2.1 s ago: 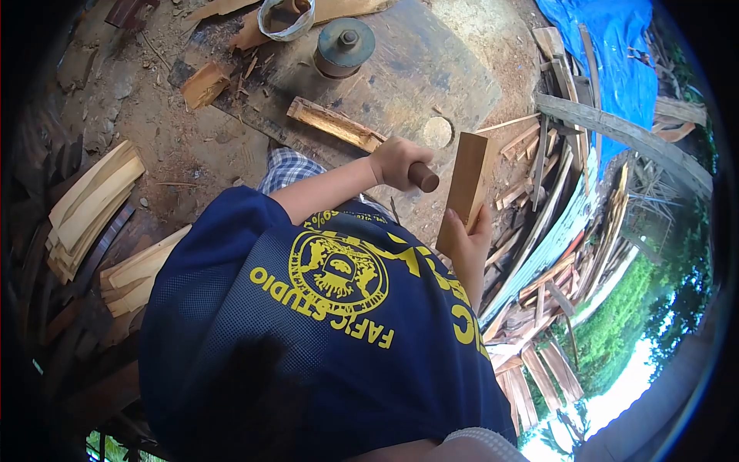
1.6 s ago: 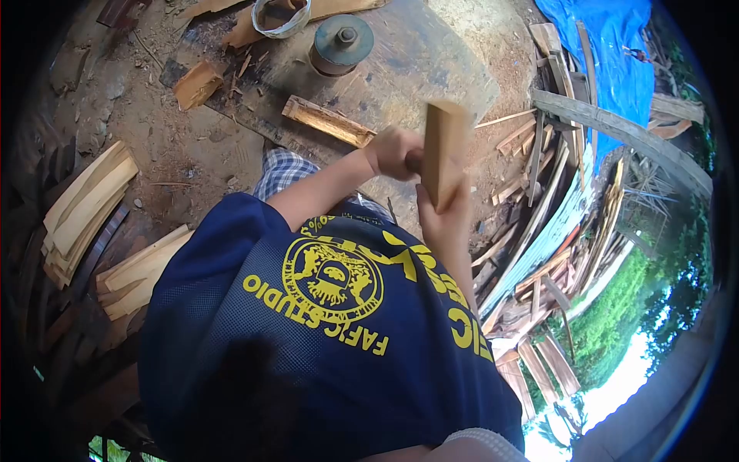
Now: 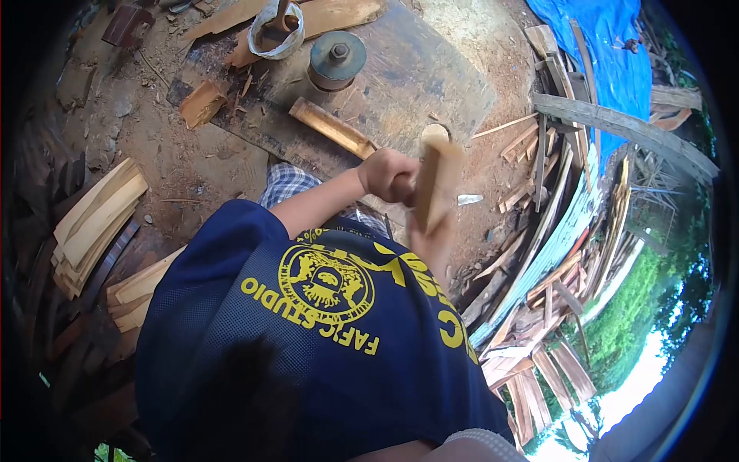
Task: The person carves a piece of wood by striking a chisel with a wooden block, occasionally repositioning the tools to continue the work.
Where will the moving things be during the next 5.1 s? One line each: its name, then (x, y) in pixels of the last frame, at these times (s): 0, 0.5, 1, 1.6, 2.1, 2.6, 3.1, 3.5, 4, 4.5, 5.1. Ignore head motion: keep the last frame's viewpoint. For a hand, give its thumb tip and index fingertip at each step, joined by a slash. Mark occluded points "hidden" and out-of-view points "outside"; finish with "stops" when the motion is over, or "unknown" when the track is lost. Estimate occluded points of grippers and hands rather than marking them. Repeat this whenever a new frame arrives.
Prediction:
wooden-handled chisel: (400, 184) (402, 179) (398, 189) (340, 173) (309, 111) (349, 140) (356, 146) (380, 133) (387, 150) (391, 157) (390, 157)
rectangular wooden block: (435, 187) (437, 169) (435, 184) (448, 188) (438, 195) (428, 193) (445, 201) (426, 204) (421, 210) stops
hollowed piece of wood: (336, 129) (336, 129) (336, 129) (336, 129) (336, 129) (320, 137) (319, 136) (328, 139) (319, 130) stops
left hand: (407, 195)/(400, 181) (413, 197)/(411, 179) (404, 205)/(407, 191) (350, 182)/(354, 177) (329, 123)/(331, 116) (349, 154)/(358, 137) (357, 157)/(369, 145) (397, 154)/(391, 145) (402, 170)/(401, 164) stops
right hand: (442, 225)/(462, 211) (439, 228)/(451, 217) (423, 235)/(441, 221) (427, 213)/(447, 208) (425, 215)/(437, 215) (418, 218)/(430, 218) (430, 222)/(441, 224) (418, 226)/(427, 227) stops

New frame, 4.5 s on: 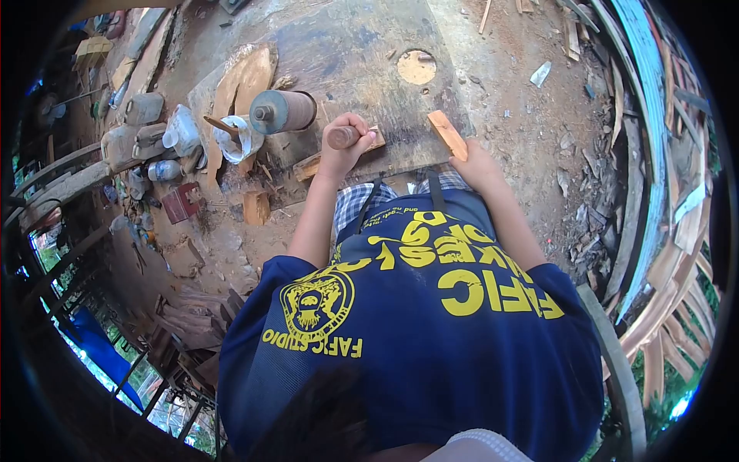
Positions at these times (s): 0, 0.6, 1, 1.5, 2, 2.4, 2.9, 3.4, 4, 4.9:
wooden-handled chisel: (344, 136) (345, 137) (344, 122) hidden hidden hidden (371, 138) (368, 145) (351, 168) (371, 185)
rectangular wooden block: (448, 135) (448, 135) (444, 133) (336, 117) (331, 107) (336, 135) (475, 142) (498, 172) (383, 160) (426, 219)
left hand: (374, 136)/(363, 135) (372, 135)/(362, 134) (375, 127)/(363, 123) (379, 122)/(380, 109) (384, 123)/(382, 104) (387, 131)/(380, 127) (394, 152)/(393, 135) (384, 155)/(385, 147) (363, 179)/(359, 167) (377, 200)/(380, 186)
right hand: (453, 160)/(467, 149) (453, 159)/(467, 148) (447, 156)/(463, 145) (370, 148)/(371, 109) (373, 139)/(378, 104) (396, 167)/(397, 135) (395, 174)/(393, 134) (405, 201)/(404, 151) (390, 200)/(409, 186) (419, 250)/(440, 248)

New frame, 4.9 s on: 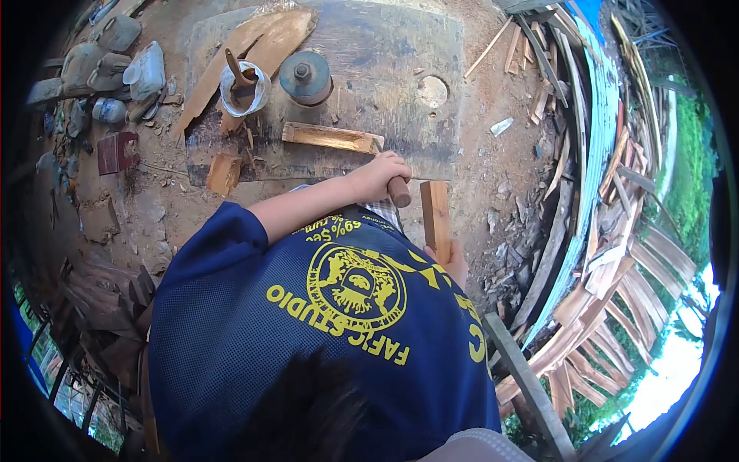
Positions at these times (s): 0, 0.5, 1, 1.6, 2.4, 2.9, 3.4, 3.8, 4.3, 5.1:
wooden-handled chisel: (393, 180) (389, 181) (393, 170) (398, 165) (404, 165) (405, 173) (403, 167) (404, 156) (405, 161) (404, 167)
rectangular wooden block: (436, 222) (438, 205) (490, 250) (421, 181) (420, 170) (500, 178) (476, 176) (555, 206) (558, 243) (534, 178)
left hand: (393, 196)/(402, 184) (392, 195)/(398, 183) (393, 186)/(401, 174) (408, 176)/(410, 166) (401, 177)/(408, 167) (405, 184)/(411, 173) (402, 180)/(410, 170) (405, 168)/(411, 159) (402, 169)/(409, 161) (401, 177)/(409, 170)
right hand: (426, 248)/(442, 249) (430, 234)/(446, 232) (431, 243)/(452, 225) (418, 216)/(439, 207) (428, 220)/(443, 208) (472, 210)/(492, 192) (460, 207)/(478, 191) (487, 226)/(497, 196) (475, 218)/(488, 197) (491, 207)/(500, 191)

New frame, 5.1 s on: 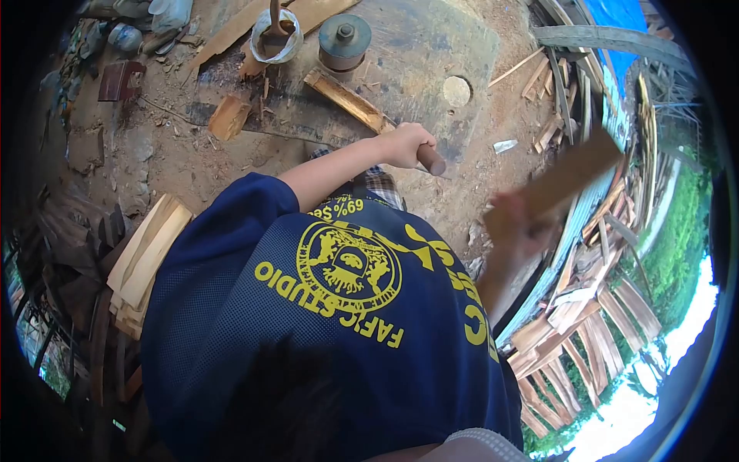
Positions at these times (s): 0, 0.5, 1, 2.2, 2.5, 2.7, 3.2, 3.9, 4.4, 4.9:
wooden-handled chisel: (420, 150) (414, 153) (411, 151) (400, 153) (399, 155) (397, 155) (399, 154) (409, 141) (407, 139) (405, 129)
rectangular wooden block: (557, 185) (508, 205) (532, 268) (422, 151) (419, 152) (428, 142) (511, 39) outside (464, 114) (447, 137)
left hand: (415, 160)/(424, 155) (406, 161)/(422, 159) (402, 158)/(415, 157) (401, 165)/(406, 155) (399, 170)/(404, 159) (394, 172)/(403, 160) (402, 169)/(406, 157) (415, 151)/(418, 143) (408, 149)/(414, 137) (404, 141)/(413, 135)
right hand: (513, 201)/(520, 190) (460, 220)/(472, 210) (472, 242)/(480, 222) (414, 176)/(427, 173) (408, 173)/(423, 172) (422, 166)/(435, 164) (504, 62)/(514, 66) outside (455, 150)/(473, 127) (432, 200)/(454, 185)

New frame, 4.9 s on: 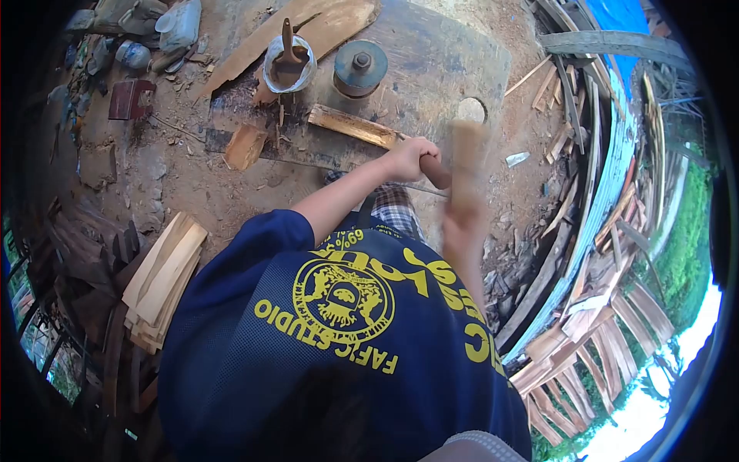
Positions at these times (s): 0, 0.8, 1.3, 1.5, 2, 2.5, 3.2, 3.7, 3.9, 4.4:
wooden-handled chisel: (425, 162) (411, 171) (397, 182) (410, 185) (410, 174) (416, 171) (412, 167) (410, 157) (407, 157) (405, 167)
rectangular wooden block: (466, 171) (551, 257) (460, 204) (467, 213) (460, 211) (463, 213) (469, 210) (433, 170) (512, 190) (497, 199)
left hand: (424, 174)/(433, 167) (416, 183)/(419, 175) (397, 191)/(406, 189) (407, 193)/(416, 190) (410, 183)/(417, 176) (412, 177)/(423, 171) (406, 176)/(417, 171) (408, 169)/(418, 163) (404, 172)/(409, 165) (403, 179)/(410, 170)
right hand: (452, 234)/(473, 218) (485, 258)/(514, 245) (429, 225)/(448, 218) (446, 228)/(466, 221) (444, 227)/(462, 220) (446, 228)/(463, 220) (451, 228)/(470, 219) (419, 207)/(444, 194) (475, 228)/(492, 210) (454, 232)/(471, 221)

